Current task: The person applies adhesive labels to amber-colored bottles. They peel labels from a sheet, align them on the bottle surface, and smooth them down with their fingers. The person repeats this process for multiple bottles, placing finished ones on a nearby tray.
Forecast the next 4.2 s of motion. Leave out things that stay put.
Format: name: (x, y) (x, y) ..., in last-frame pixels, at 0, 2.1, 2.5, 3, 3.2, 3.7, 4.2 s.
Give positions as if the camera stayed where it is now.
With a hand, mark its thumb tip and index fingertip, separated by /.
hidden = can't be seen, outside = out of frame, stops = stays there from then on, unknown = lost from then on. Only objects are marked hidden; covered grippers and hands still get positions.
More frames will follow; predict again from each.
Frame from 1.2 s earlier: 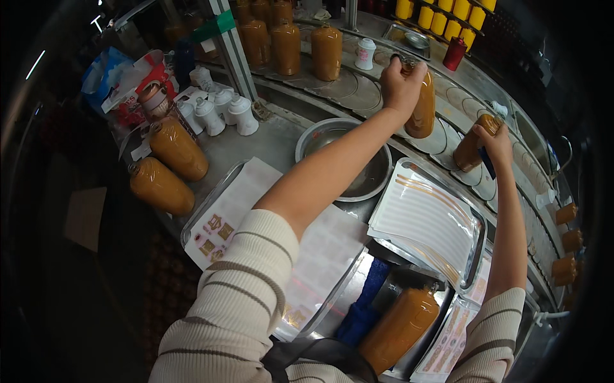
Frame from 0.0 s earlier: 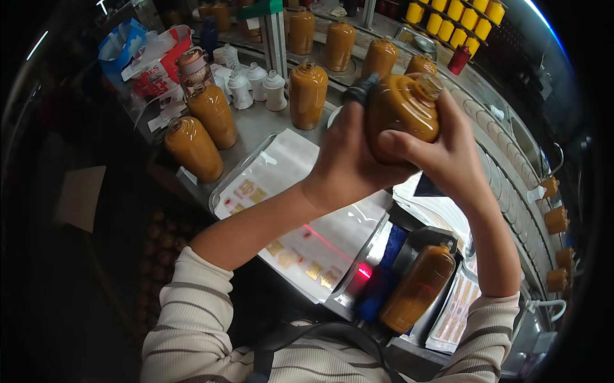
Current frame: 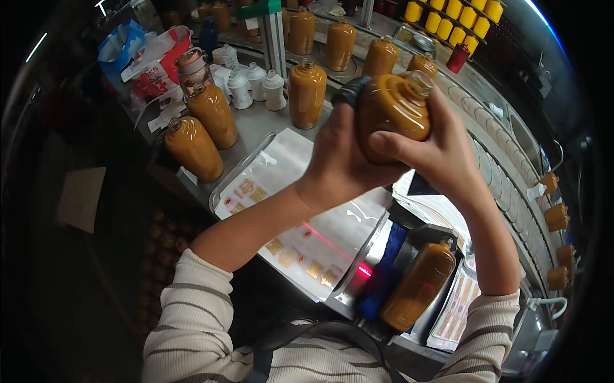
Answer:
amber bottle: (393, 117) (523, 188) (531, 210) stops
amber bottle: hidden (454, 112) (295, 95) (258, 101) stops
gold character label: hidden hidden (298, 216) (298, 216) (298, 216) (298, 183) (297, 156)
blue plastic scraper: (422, 186) (529, 219) (509, 279) (492, 325) (481, 332) (462, 340) (438, 347)
left hand: (402, 170)/(372, 94) (461, 81)/(451, 79) (299, 48)/(294, 53) (263, 67)/(238, 71) (293, 119)/(272, 98) (319, 170)/(308, 144) (305, 136)/(308, 131)
right hand: (380, 140)/(406, 79) (529, 184)/(546, 187) (526, 246)/(536, 240) (513, 289)/(525, 279) (500, 297)/(511, 285) (480, 307)/(493, 292) (450, 317)/(466, 298)

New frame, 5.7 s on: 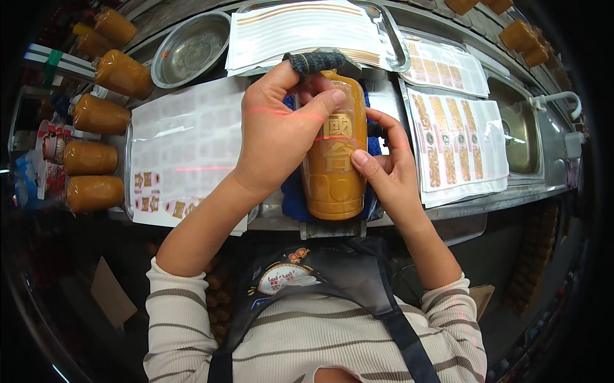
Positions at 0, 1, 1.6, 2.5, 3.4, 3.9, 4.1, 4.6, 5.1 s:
blue plastic scraper: hidden hidden (375, 191) (371, 164) (374, 193) (375, 209) (382, 200) (374, 192) (376, 185)
left hand: (337, 96)/(336, 79) (338, 94)/(334, 78) (329, 125)/(310, 82) (330, 98)/(319, 77) (336, 162)/(308, 122) (338, 165)/(309, 122) (334, 152)/(310, 112) (331, 130)/(311, 101) (343, 119)/(315, 99)
right hand: (355, 153)/(365, 115) (354, 155)/(368, 114) (356, 129)/(365, 106) (351, 97)/(362, 87) (353, 161)/(366, 125) (353, 159)/(368, 121) (357, 144)/(369, 115) (351, 127)/(366, 110) (352, 117)/(365, 99)

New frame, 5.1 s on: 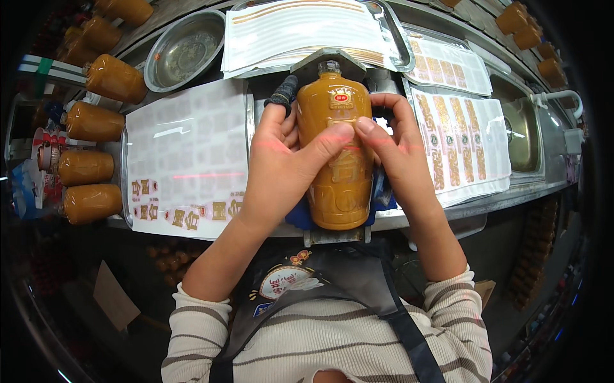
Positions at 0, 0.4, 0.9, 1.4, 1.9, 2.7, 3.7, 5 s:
blue plastic scraper: (381, 191) (384, 199) (386, 213) (394, 204) (387, 214) (381, 153) (357, 182) (387, 218)
left hand: (347, 126)/(317, 103) (349, 144)/(315, 121) (342, 163)/(307, 135) (332, 156)/(296, 139) (340, 169)/(302, 146) (347, 178)/(320, 134) (311, 170)/(301, 129) (349, 205)/(334, 177)
right hand: (357, 122)/(368, 101) (357, 140)/(370, 106) (356, 161)/(370, 114) (374, 147)/(370, 113) (358, 165)/(371, 113) (374, 155)/(383, 124) (373, 203)/(362, 188) (386, 164)/(388, 165)

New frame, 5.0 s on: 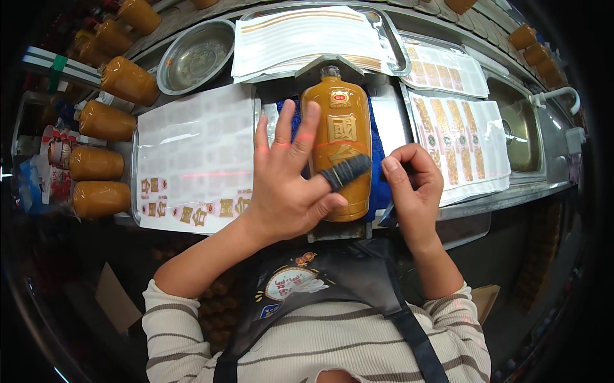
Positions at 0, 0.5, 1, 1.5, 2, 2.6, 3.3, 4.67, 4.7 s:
blue plastic scraper: (387, 213) (368, 209) (366, 208) (367, 207) (403, 183) (344, 207) (393, 160) (416, 199) (417, 207)
left hand: (350, 199)/(336, 175) (326, 182)/(325, 156) (320, 154)/(296, 149) (327, 102)/(310, 114) (350, 178)/(330, 165) (286, 190)/(282, 160) (330, 146)/(325, 136) (300, 157)/(293, 157) (289, 165)/(288, 162)
right hand: (384, 161)/(386, 163) (357, 162)/(375, 149) (357, 161)/(374, 150) (356, 160)/(374, 150) (408, 141)/(400, 144) (349, 236)/(335, 233) (394, 149)/(402, 141) (399, 177)/(408, 162) (413, 170)/(420, 159)

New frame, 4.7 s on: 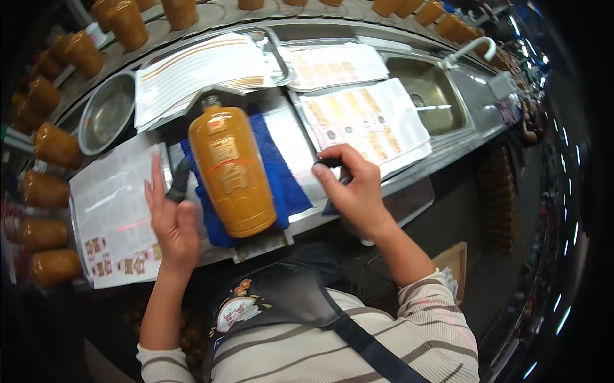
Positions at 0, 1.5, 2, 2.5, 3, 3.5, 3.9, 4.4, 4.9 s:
gold strip label with green seal: hidden (303, 236) (257, 202) stops
blue plastic scraper: (334, 202) hidden (330, 216) (326, 215) stops
left hand: (194, 195)/(198, 193) (259, 255)/(257, 233) (219, 209)/(212, 200) (220, 206)/(211, 198) (221, 207)/(213, 198) (221, 207)/(211, 196) (222, 207)/(213, 204) stops
right hand: (319, 169)/(324, 157) (336, 232)/(342, 222) (280, 195)/(295, 194) stops

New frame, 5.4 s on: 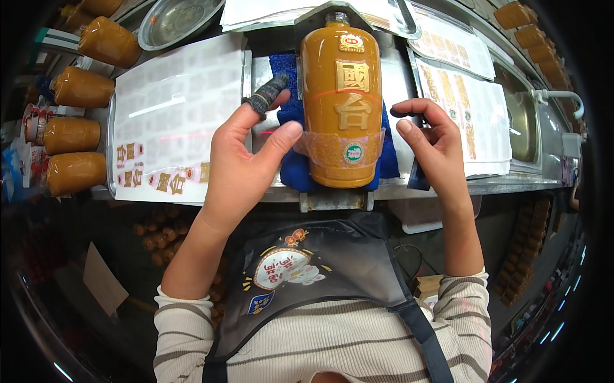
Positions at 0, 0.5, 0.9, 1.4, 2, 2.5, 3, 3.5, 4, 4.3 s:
blue plastic scraper: (418, 176) (402, 188) (407, 189) (417, 188) (397, 195) (397, 202) (396, 194) (394, 193) (402, 191) (397, 206)
left hand: (302, 128)/(289, 94) (334, 142)/(310, 89) (346, 147)/(318, 99) (347, 150)/(319, 103) (353, 151)/(321, 101) (342, 161)/(312, 99) (330, 145)/(308, 93) (335, 139)/(313, 89) (345, 144)/(318, 99) (331, 165)/(306, 102)
right hand: (392, 127)/(393, 116) (370, 141)/(382, 114) (379, 141)/(382, 123) (395, 138)/(400, 142) (373, 145)/(381, 111) (367, 164)/(380, 112) (369, 143)/(379, 111) (367, 139)/(378, 111) (373, 139)/(379, 107) (367, 166)/(378, 110)

